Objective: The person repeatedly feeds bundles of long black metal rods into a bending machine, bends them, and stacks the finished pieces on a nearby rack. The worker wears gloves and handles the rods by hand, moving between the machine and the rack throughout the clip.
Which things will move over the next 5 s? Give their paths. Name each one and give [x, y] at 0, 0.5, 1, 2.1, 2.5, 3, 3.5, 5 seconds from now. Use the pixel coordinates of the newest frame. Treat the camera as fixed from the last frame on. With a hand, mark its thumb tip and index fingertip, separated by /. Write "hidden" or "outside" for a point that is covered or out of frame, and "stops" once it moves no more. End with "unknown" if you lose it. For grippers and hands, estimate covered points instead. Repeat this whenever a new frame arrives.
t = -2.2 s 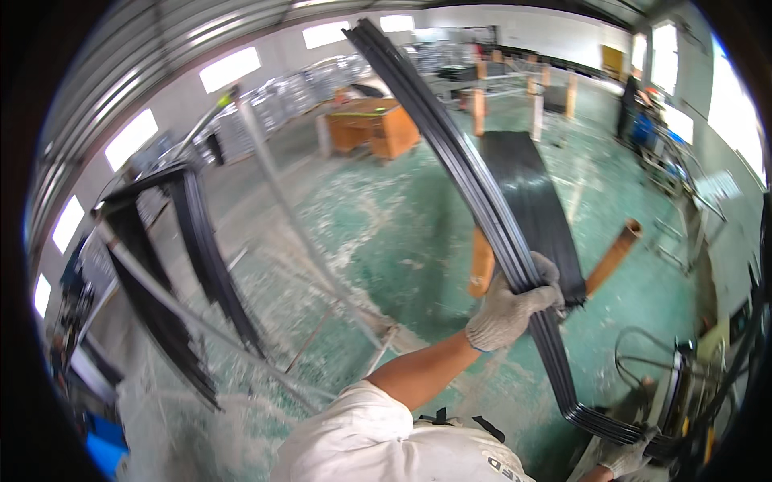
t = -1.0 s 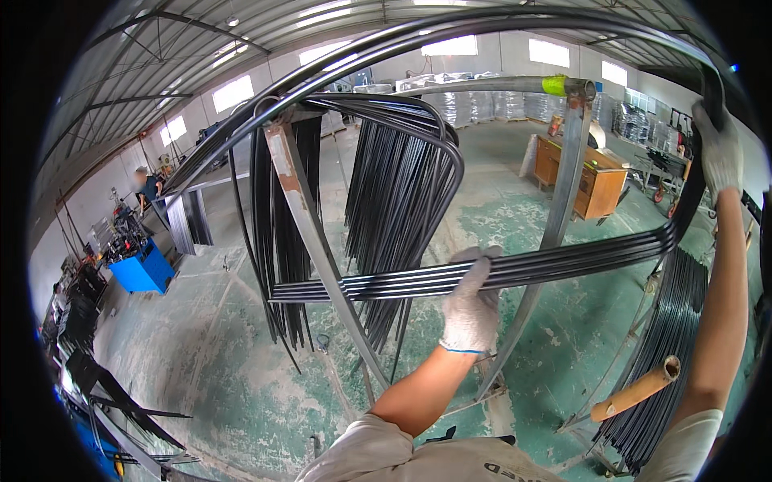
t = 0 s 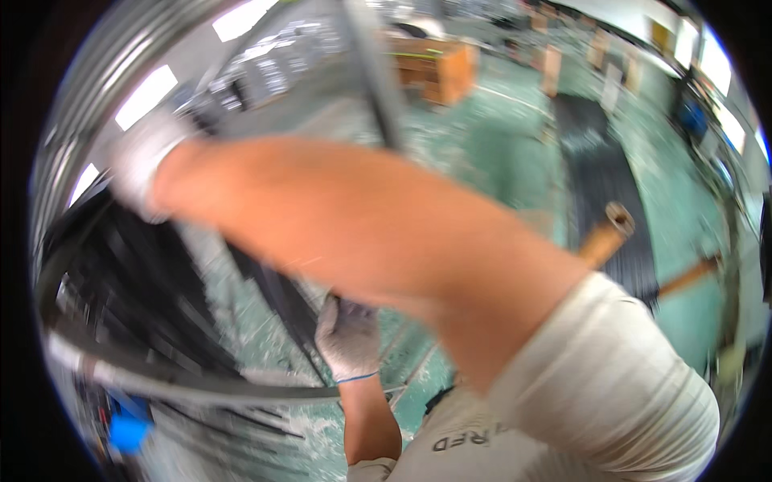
bundle of long black rods: hidden hidden hidden [636, 230] [643, 227] [642, 243] [633, 297] hidden
left hand: [328, 306]/[336, 292] [528, 242]/[524, 237] [629, 211]/[623, 208] [630, 208]/[626, 209] [630, 209]/[626, 209] [651, 264]/[650, 260] [637, 292]/[639, 298] unknown
right hand: [157, 192]/[152, 185] [569, 300]/[576, 285] [626, 304]/[641, 302] [635, 288]/[636, 292] [637, 280]/[638, 289] [636, 327]/[633, 340] [582, 471]/[584, 479] unknown

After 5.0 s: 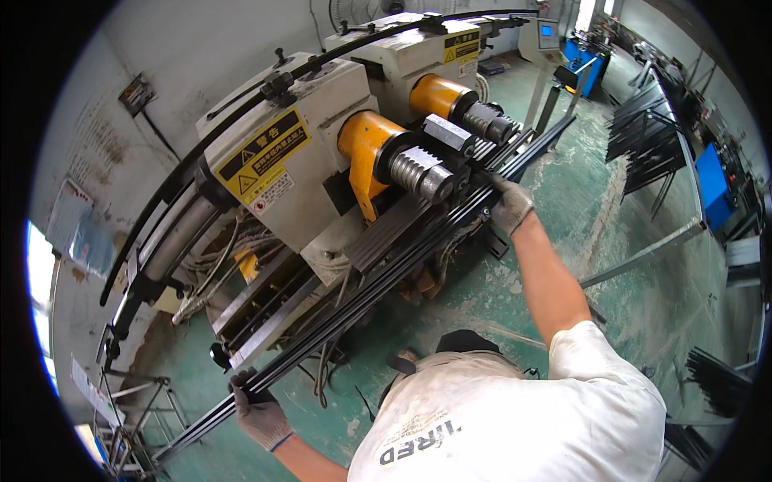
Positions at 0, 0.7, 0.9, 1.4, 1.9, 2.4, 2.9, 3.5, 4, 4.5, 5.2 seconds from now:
bundle of long black rods: [404, 265] [406, 244] [415, 228] [415, 223] [407, 231] [417, 218] [403, 234] [387, 244] [369, 256] [360, 260] [393, 239]
left hand: [233, 389]/[235, 377] [261, 341]/[276, 331] [258, 345]/[267, 334] [270, 326]/[280, 316] [273, 322]/[281, 314] [264, 336]/[265, 323] [275, 323]/[280, 308] [214, 405]/[212, 393] [191, 419]/[191, 409] [197, 415]/[191, 405] [197, 420]/[195, 404]
right hand: [495, 174]/[485, 170] [470, 153]/[471, 159] [467, 152]/[469, 159] [458, 161]/[457, 167] [448, 165]/[445, 173] [482, 170]/[472, 177] [491, 210]/[487, 214] [496, 258]/[495, 265] [482, 286]/[483, 289] [469, 283]/[473, 283] [463, 295]/[471, 299]

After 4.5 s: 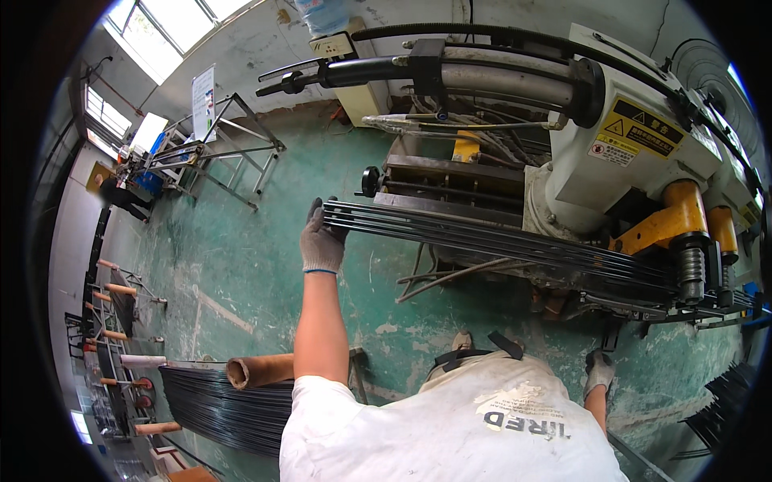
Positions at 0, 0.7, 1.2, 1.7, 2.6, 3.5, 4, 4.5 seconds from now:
bundle of long black rods: [597, 263] [616, 273] [590, 292] [591, 297] [656, 267] [685, 280] [676, 268] [674, 266]
left hand: [318, 211]/[321, 197] [317, 216]/[327, 201] [363, 273]/[380, 267] [485, 273]/[497, 271] [495, 229]/[507, 212] [730, 112]/[717, 90] unknown
right hand: [598, 350]/[598, 352] [593, 355]/[589, 361] [592, 347]/[589, 355] [629, 325]/[628, 323] [705, 279]/[698, 271] [711, 268]/[706, 260] stops

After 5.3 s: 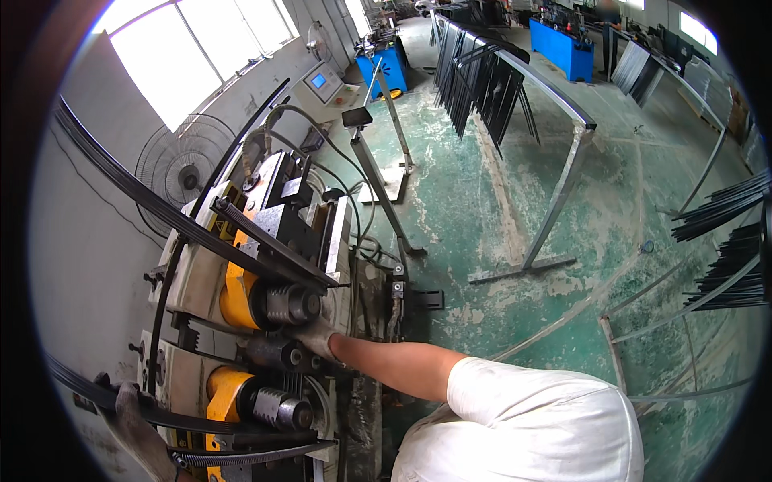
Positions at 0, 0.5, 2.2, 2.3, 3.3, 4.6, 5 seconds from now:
bundle of long black rods: [304, 355] [315, 352] [331, 363] [392, 359] [598, 106] [546, 89] [536, 73]
left hand: [122, 384]/[104, 371] [102, 385]/[103, 378] [140, 468]/[145, 459] outside [530, 302]/[538, 297] [539, 82]/[529, 71] [524, 71]/[515, 64]
right hand: [285, 331]/[281, 316] [292, 335]/[291, 327] [312, 345]/[314, 339] [370, 342]/[372, 339] [597, 112]/[598, 113] [558, 98]/[552, 98] [538, 65]/[529, 62]

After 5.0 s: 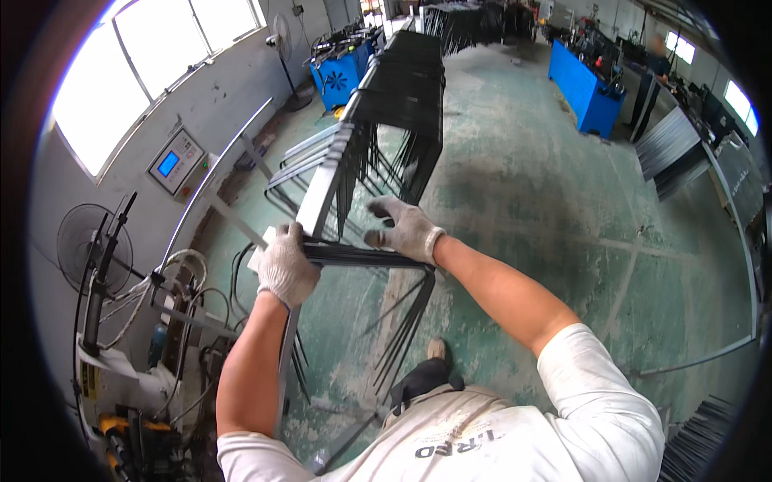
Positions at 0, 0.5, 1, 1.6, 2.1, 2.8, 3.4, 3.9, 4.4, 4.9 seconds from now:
bundle of long black rods: [359, 255] [368, 238] [372, 233] [383, 160] hidden hidden hidden hidden hidden hidden
bundle of bent black rods: [314, 157] [345, 174] [377, 180] [402, 111] hidden hidden hidden hidden hidden hidden
left hand: [314, 262]/[299, 241] [320, 241]/[306, 220] [323, 217]/[309, 189] [351, 146]/[344, 131] [506, 88]/[506, 85] [537, 98]/[533, 100] [543, 75]/[541, 78] [543, 65]/[541, 68] [536, 50]/[535, 53] [530, 44]/[529, 46]
right hand: [359, 244]/[370, 207] [342, 171]/[343, 179] [391, 195]/[395, 200] [474, 170]/[468, 167] [549, 137]/[550, 140] [570, 150]/[572, 158] [581, 127]/[584, 133] [574, 108]/[575, 111] [560, 70]/[561, 73] [556, 72]/[558, 76]

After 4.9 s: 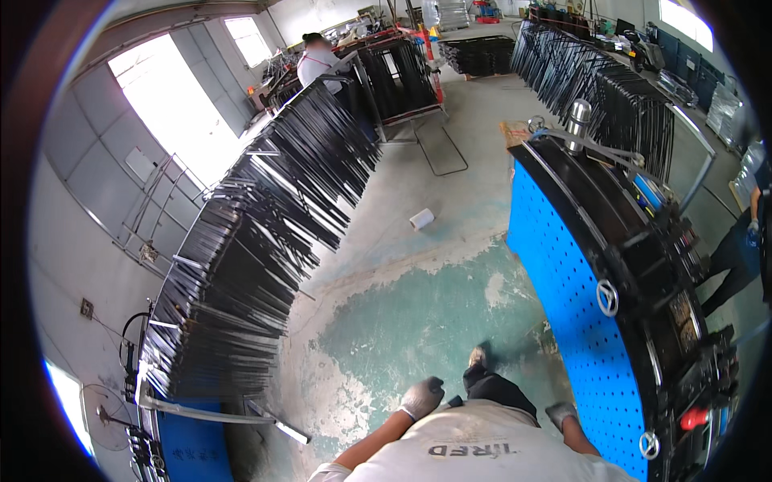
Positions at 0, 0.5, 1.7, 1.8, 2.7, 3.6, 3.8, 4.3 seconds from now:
long red wrapped pole: hidden [376, 44] [376, 44] [376, 44] [376, 44] [380, 31] [384, 29] [382, 40]
left hand: [442, 388]/[441, 382] [439, 262]/[435, 261] [432, 95]/[432, 98] [434, 96]/[435, 98] [397, 65]/[396, 66] [416, 62]/[415, 65] [406, 52]/[406, 56] [392, 39]/[395, 40]
right hand: [545, 409]/[551, 411] [463, 211]/[468, 211] [454, 90]/[456, 91] [450, 85]/[452, 85] [430, 30]/[431, 29] [420, 25]/[423, 25] [423, 23]/[425, 24] [426, 29]/[429, 29]

